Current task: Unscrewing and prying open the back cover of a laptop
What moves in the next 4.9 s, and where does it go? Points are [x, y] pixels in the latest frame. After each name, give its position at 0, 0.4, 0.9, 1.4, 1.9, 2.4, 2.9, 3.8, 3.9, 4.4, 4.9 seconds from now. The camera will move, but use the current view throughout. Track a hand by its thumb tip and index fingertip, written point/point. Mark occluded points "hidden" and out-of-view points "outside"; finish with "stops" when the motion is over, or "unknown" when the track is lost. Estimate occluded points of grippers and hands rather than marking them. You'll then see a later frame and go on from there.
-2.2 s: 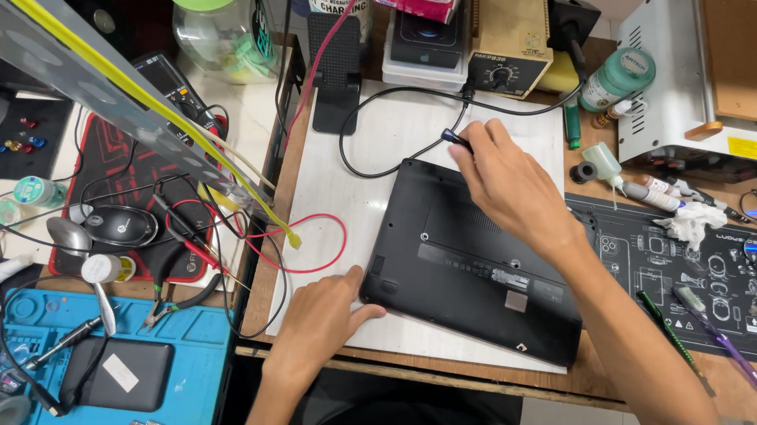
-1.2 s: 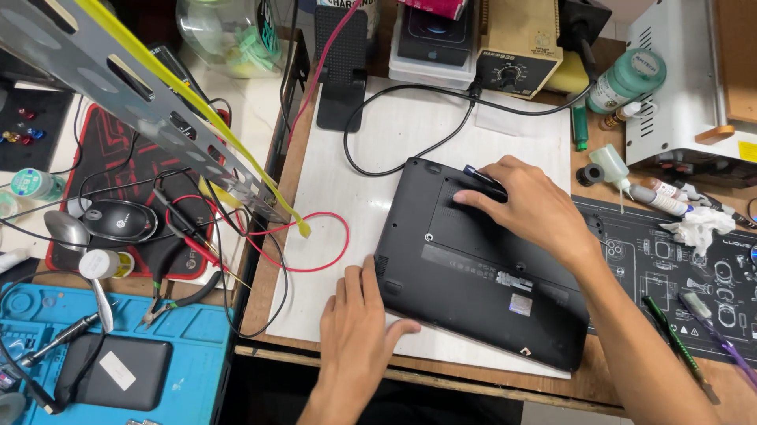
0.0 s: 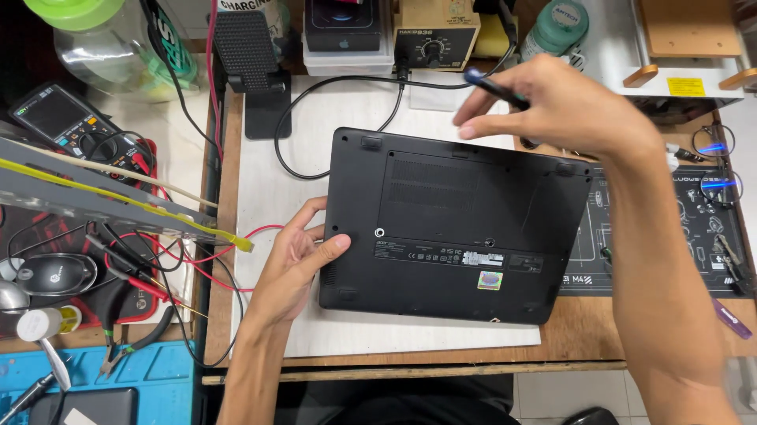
black laptop: [453, 227] [434, 223] [433, 221] [421, 208] [427, 209] [420, 231] stops
black screwdriver with blue cap: [506, 96] [614, 138] [618, 150] [611, 154] [616, 153] [536, 154] [467, 131] [342, 209] [338, 204] [345, 195] [353, 191]
left hand: [349, 238]/[351, 206] [336, 242]/[334, 208] [324, 251]/[319, 208] [317, 217]/[314, 190] [324, 217]/[314, 182] [331, 223]/[311, 209] [317, 199]/[308, 169] [338, 212]/[362, 217] [344, 210]/[373, 207] [360, 203]/[364, 157] [368, 217]/[360, 202]
right hand: [460, 134]/[464, 133] [559, 158]/[556, 136] [570, 167]/[563, 145] [564, 162]/[574, 165] [568, 161]/[576, 166] [506, 161]/[515, 156] [468, 143]/[461, 128] [332, 210]/[356, 190] [337, 198]/[342, 185] [348, 201]/[357, 176] [350, 195]/[363, 169]

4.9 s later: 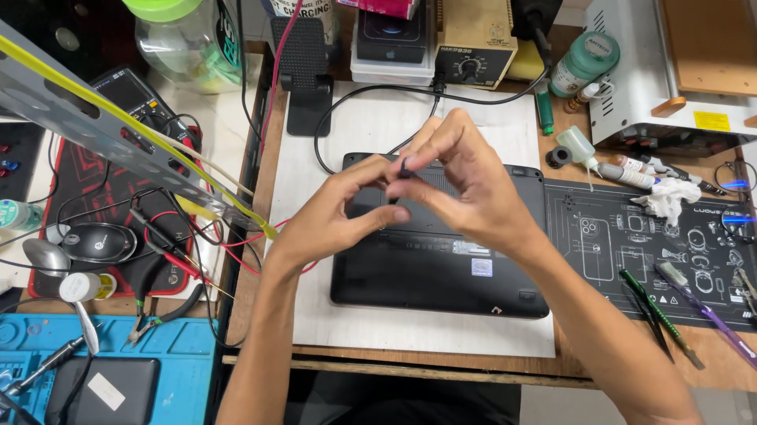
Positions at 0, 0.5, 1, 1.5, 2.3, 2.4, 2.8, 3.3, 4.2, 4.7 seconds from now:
black screwdriver with blue cap: [399, 187] [390, 191] [390, 190] [418, 178] outside outside outside [589, 262] [563, 297] [556, 303]
left hand: [409, 212]/[400, 199] [400, 201]/[390, 193] [406, 236]/[410, 168] [382, 234]/[385, 217] [560, 193]/[566, 201] [556, 190]/[575, 202] [555, 192]/[568, 202] [484, 187]/[470, 160] [527, 176]/[488, 173] [537, 170]/[496, 180]
right hand: [397, 189]/[415, 164] [387, 203]/[406, 165] [403, 186]/[409, 160] [429, 172]/[451, 138] outside outside outside [545, 285]/[557, 247] [508, 319]/[548, 264] [503, 325]/[551, 276]

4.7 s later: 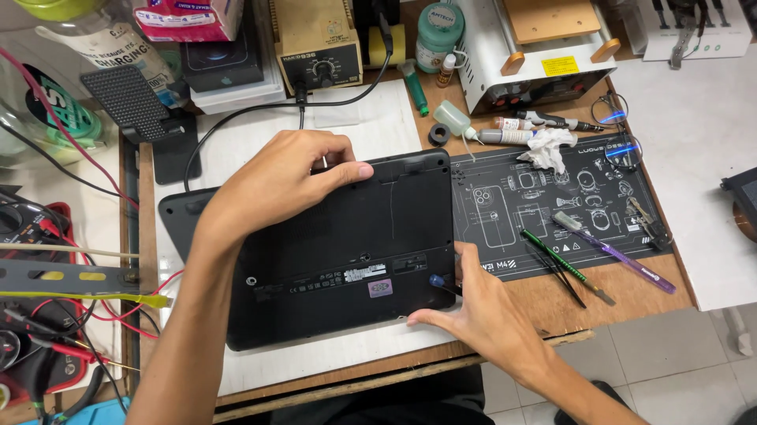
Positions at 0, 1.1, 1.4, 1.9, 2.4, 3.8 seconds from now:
black screwdriver with blue cap: [448, 287] [447, 229] [446, 210] [434, 226] [419, 244] hidden
left hand: [371, 169]/[342, 187] [361, 184]/[348, 177] [361, 191]/[352, 175] [348, 217]/[347, 187] [271, 257]/[276, 245] [309, 243]/[304, 235]
right hand: [407, 321]/[449, 258] [435, 230]/[438, 212] [446, 213]/[451, 181] [417, 194]/[414, 171] [287, 239]/[280, 229] [325, 201]/[325, 201]

